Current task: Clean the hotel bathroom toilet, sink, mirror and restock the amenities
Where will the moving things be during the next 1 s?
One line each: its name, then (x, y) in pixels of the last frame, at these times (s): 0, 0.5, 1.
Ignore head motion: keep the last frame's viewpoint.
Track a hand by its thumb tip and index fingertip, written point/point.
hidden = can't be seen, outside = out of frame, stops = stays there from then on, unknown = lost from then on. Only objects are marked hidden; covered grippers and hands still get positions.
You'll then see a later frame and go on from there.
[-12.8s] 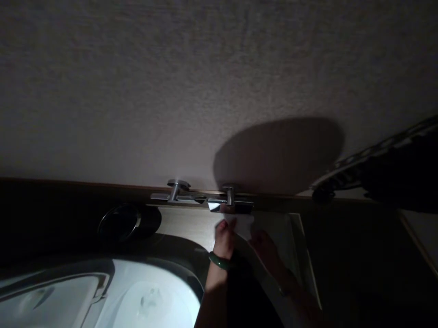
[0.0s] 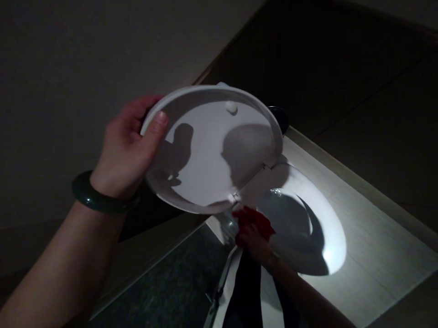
white toilet lid: (211, 149) (233, 126) (258, 104)
red cleaning cloth: (253, 224) (258, 180) (260, 178)
left hand: (169, 114)/(170, 100) (154, 177)/(161, 165) (198, 261)/(207, 261)
right hand: (247, 241)/(236, 237) (259, 182)/(253, 168) (254, 179)/(251, 174)

